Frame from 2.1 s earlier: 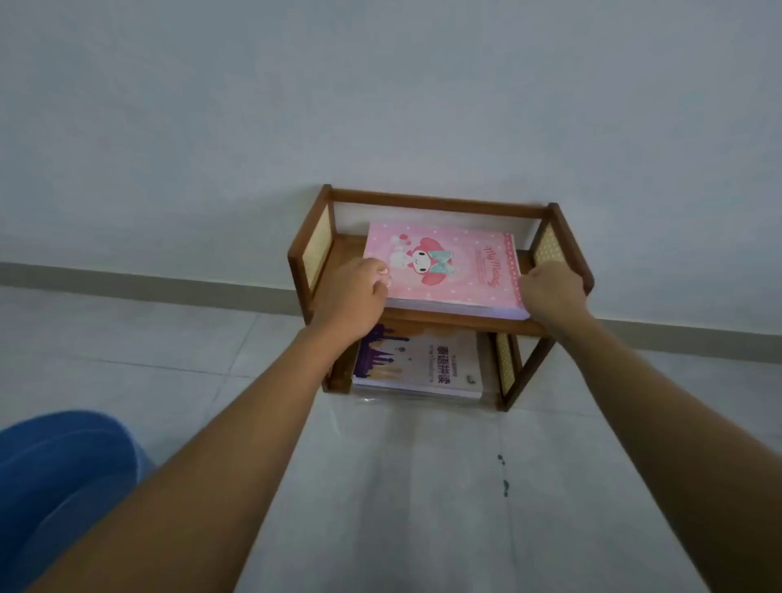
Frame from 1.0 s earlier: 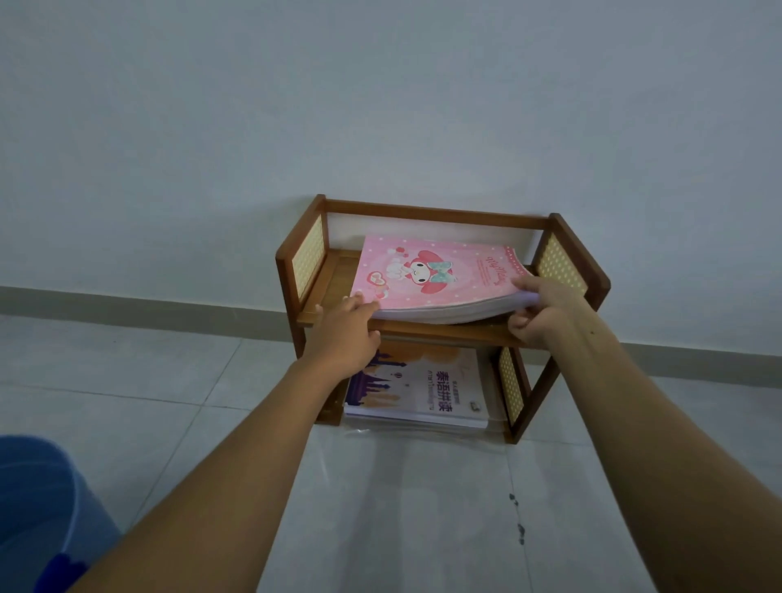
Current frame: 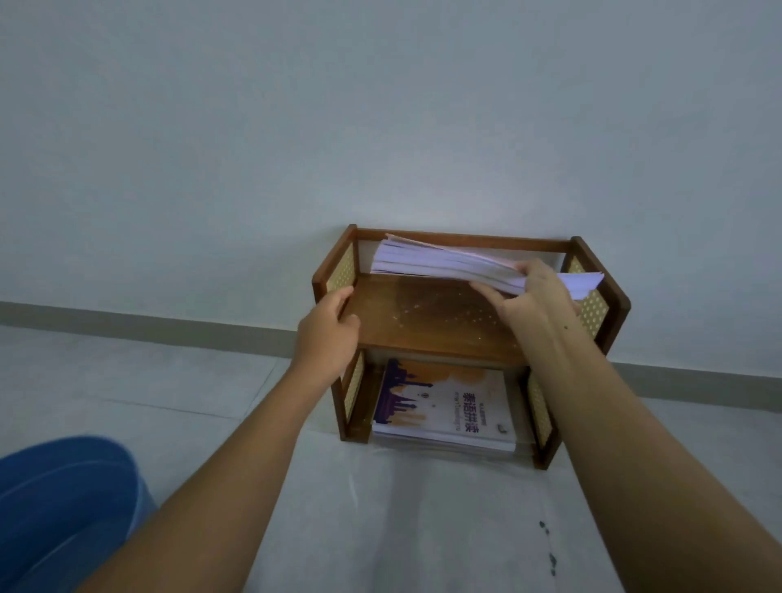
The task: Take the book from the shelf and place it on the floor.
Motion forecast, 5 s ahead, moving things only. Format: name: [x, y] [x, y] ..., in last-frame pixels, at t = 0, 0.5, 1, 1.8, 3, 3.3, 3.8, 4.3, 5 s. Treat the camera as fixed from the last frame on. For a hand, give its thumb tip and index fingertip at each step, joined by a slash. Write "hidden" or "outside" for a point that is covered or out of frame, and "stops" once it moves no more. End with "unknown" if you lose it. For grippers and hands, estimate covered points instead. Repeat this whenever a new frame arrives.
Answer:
pink My Melody book stack: [470, 265] [449, 314] [382, 476] outside outside outside outside outside hidden
white and purple Thai textbook stack in plastic wrap: [445, 402] [445, 402] [445, 402] [445, 402] [445, 402] [444, 400] [454, 404] [410, 542] outside
left hand: [345, 303]/[345, 276] [323, 298]/[327, 310] [317, 487]/[334, 516] outside [387, 418]/[370, 434] [385, 415]/[368, 428] [375, 402]/[369, 411] [364, 471]/[360, 470] [312, 590]/[295, 589]
right hand: [507, 261]/[542, 273] [495, 295]/[514, 256] [433, 459]/[427, 411] [412, 552]/[406, 547] [481, 427]/[490, 419] [484, 409]/[483, 417] [484, 410]/[509, 410] [475, 479]/[474, 464] [414, 541]/[418, 526]

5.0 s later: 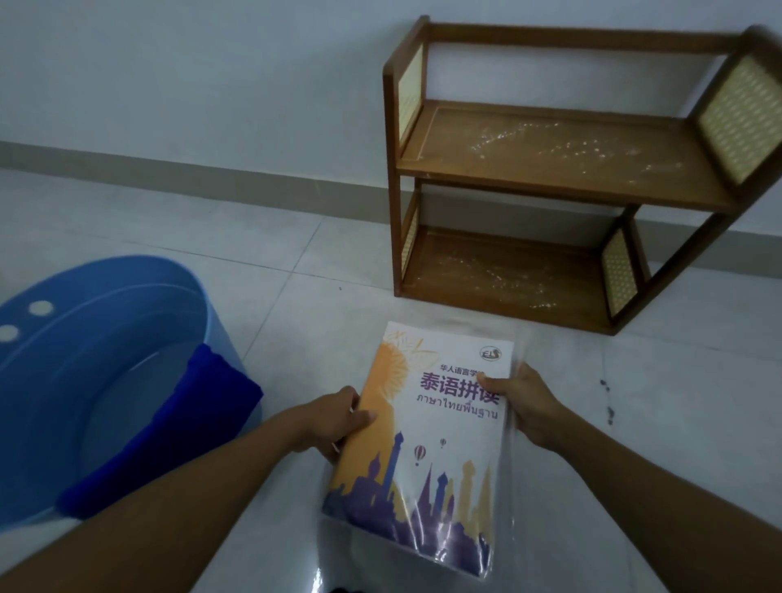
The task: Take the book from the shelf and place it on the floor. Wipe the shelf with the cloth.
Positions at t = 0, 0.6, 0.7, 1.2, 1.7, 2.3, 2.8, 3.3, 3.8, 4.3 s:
white and purple Thai textbook stack in plastic wrap: [430, 440] [422, 402] stops
dark blue cloth: [177, 428] [177, 428] [177, 428] [177, 428] [229, 423] [408, 264] [679, 173] [648, 176] [655, 174] [559, 160]
left hand: [378, 411]/[360, 411] [310, 413]/[300, 399] [321, 386]/[318, 373] [58, 393]/[85, 403] [63, 418]/[88, 429] [205, 243]/[228, 258] [470, 156]/[466, 156] [485, 168]/[446, 129] [478, 169]/[445, 122] [479, 172]/[443, 122]
right hand: [476, 382]/[478, 371] [425, 337]/[458, 304] [421, 317]/[441, 279] [193, 301]/[222, 288] [157, 370]/[196, 366] [384, 185]/[386, 217] [751, 75]/[744, 94] [627, 159]/[657, 138] [622, 157]/[646, 140] [529, 150]/[534, 126]

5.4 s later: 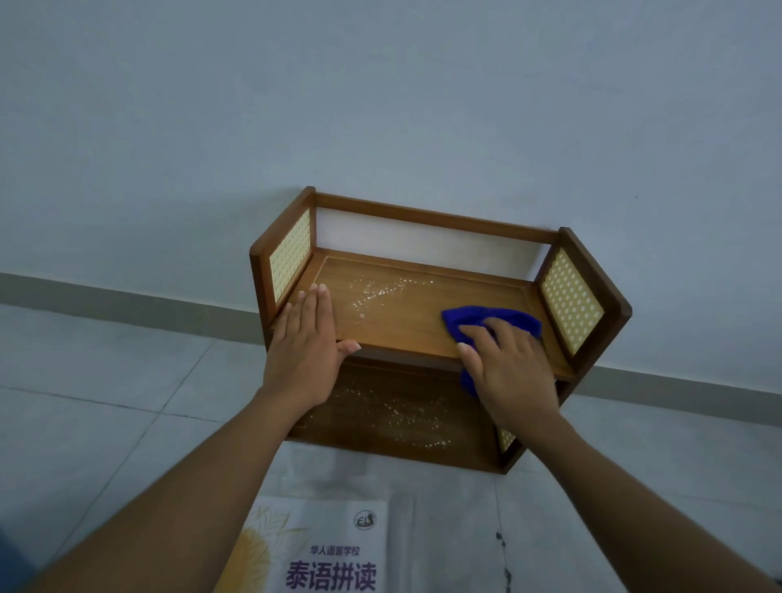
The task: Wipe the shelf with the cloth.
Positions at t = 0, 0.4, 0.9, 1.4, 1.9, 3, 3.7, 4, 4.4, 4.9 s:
dark blue cloth: [489, 333] [476, 336] [523, 344] [531, 336] [522, 329] [453, 295] [362, 284] [391, 286] [347, 282] [343, 326]
left hand: [358, 334]/[321, 280] [357, 333]/[320, 282] [358, 335]/[321, 280] [357, 334]/[320, 281] [356, 333]/[320, 281] [360, 328]/[330, 279] [264, 239]/[271, 215] stops
right hand: [472, 344]/[474, 331] [434, 342]/[444, 336] [496, 347]/[512, 333] [481, 340]/[526, 323] [499, 326]/[505, 316] [426, 279]/[433, 273] [327, 267]/[339, 262] [360, 268]/[372, 265] [325, 251]/[338, 253] [314, 267]/[311, 298]

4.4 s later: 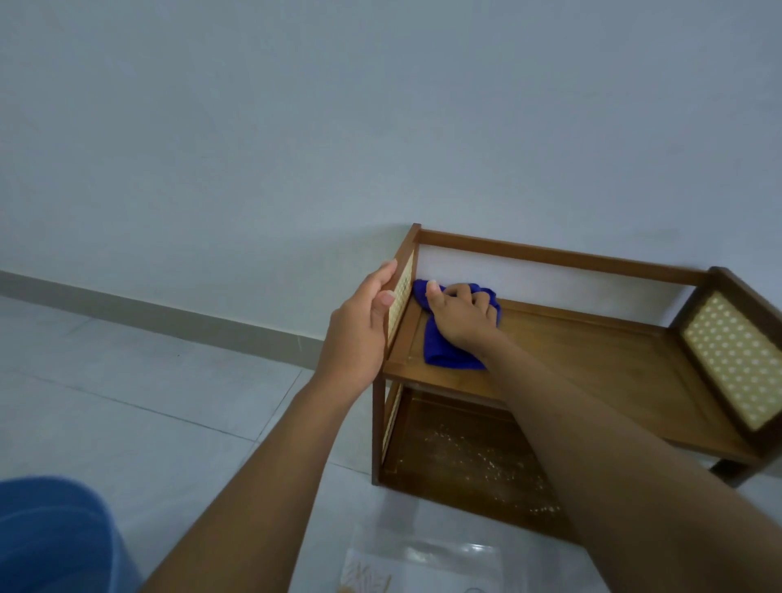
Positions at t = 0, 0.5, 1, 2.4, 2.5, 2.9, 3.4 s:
dark blue cloth: [455, 323] [457, 373] [450, 385] [471, 374] [456, 364] [451, 329] [440, 348]
right hand: [435, 289]/[443, 290] [430, 309]/[418, 339] [423, 338]/[415, 360] [407, 382]/[420, 358] [406, 374]/[412, 350] [419, 316]/[426, 306] [410, 340]/[404, 318]

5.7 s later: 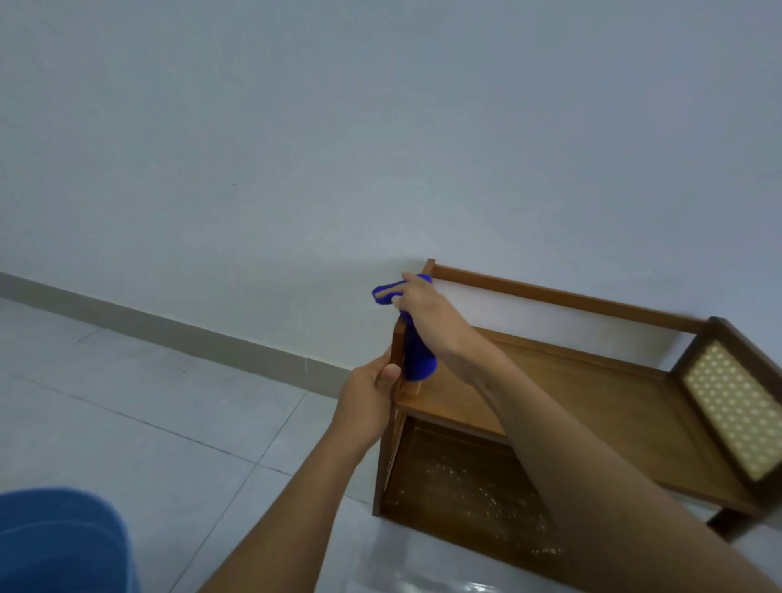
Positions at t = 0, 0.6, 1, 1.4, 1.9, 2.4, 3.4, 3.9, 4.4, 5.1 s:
dark blue cloth: [413, 328] [422, 312] [416, 357] [470, 383] [679, 381] [775, 396] outside outside outside [615, 307]
left hand: [403, 350]/[412, 369] [399, 354]/[413, 373] [400, 352]/[414, 373] [395, 350]/[400, 357] [530, 348]/[519, 326] [617, 442]/[594, 394] [621, 452]/[589, 397] [615, 451]/[592, 396] [607, 446]/[593, 398] [522, 283]/[521, 253]
right hand: [404, 297]/[385, 288] [436, 266]/[417, 294] [416, 314]/[392, 341] [499, 350]/[476, 354] [723, 335]/[712, 334] [758, 392]/[758, 373] [772, 443]/[729, 390] unknown

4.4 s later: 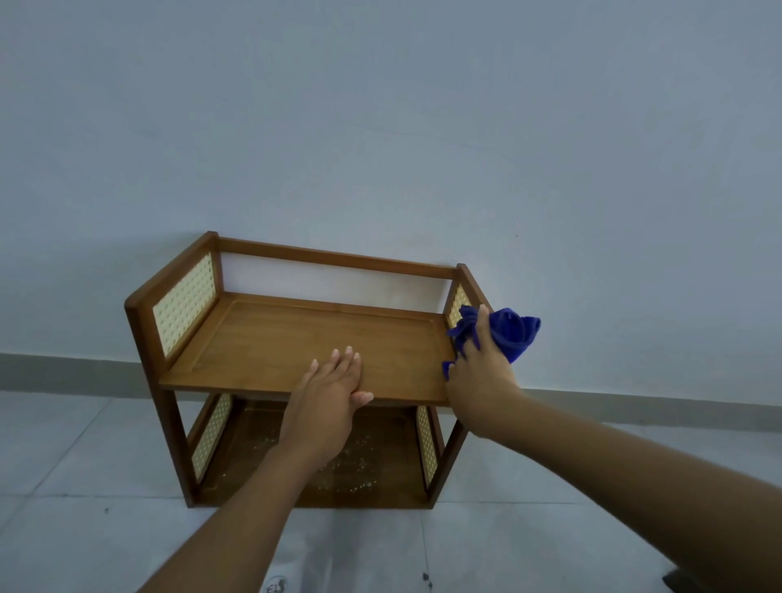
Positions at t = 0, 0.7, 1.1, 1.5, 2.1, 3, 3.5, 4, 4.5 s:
dark blue cloth: [495, 334] [374, 262] [284, 251] [374, 261] [452, 288] [365, 394] [381, 541] [379, 472] [381, 457]
left hand: [367, 382]/[361, 344] [248, 242]/[254, 214] [163, 292]/[168, 246] [160, 302]/[166, 245] [162, 304]/[164, 248] [145, 409]/[121, 384] [162, 434]/[146, 416] [152, 410]/[192, 404] [159, 414]/[193, 427]
right hand: [480, 392]/[471, 361] [368, 298]/[320, 257] [288, 290]/[246, 252] [383, 301]/[347, 264] [440, 325]/[427, 293] [365, 389]/[381, 340] [374, 511]/[401, 481] [351, 485]/[378, 455] [342, 453]/[364, 431]

